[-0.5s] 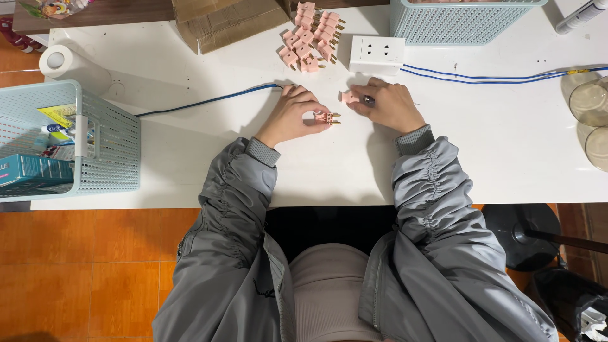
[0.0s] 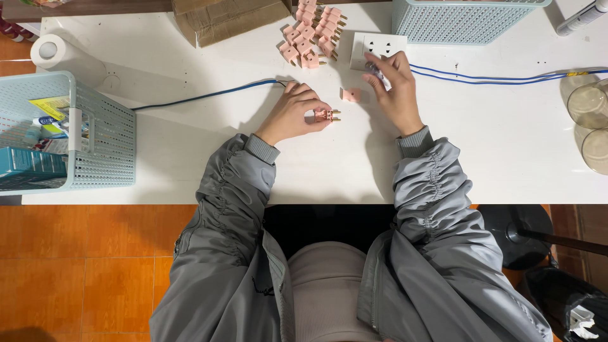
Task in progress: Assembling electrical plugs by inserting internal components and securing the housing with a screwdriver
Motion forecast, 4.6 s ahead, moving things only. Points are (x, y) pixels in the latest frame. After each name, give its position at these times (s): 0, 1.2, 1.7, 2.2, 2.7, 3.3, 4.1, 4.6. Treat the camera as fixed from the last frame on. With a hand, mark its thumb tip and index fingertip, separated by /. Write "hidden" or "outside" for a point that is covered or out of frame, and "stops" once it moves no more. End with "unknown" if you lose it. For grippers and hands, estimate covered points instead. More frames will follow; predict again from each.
small clear-handled screwdriver: (374, 71) (361, 76) stops
dark blue cable with stripped ends: (211, 95) (205, 97) (210, 99) (226, 110) stops
left hand: (329, 121)/(328, 113) (276, 78)/(273, 76) (284, 82)/(285, 85) (318, 101)/(317, 100) (320, 101)/(320, 103) stops
right hand: (364, 75)/(368, 52) (372, 83)/(370, 73) (348, 102)/(354, 87) (328, 102)/(331, 85) (331, 98)/(333, 94) (331, 99)/(335, 98) stops

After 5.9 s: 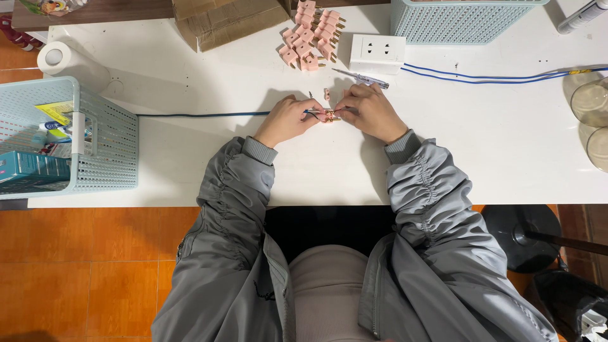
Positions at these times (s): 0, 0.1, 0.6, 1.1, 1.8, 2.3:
right hand: (336, 114)/(339, 110) (336, 114)/(339, 110) (332, 108)/(335, 105) (329, 107)/(327, 102) (335, 100)/(336, 97) (337, 100)/(338, 95)

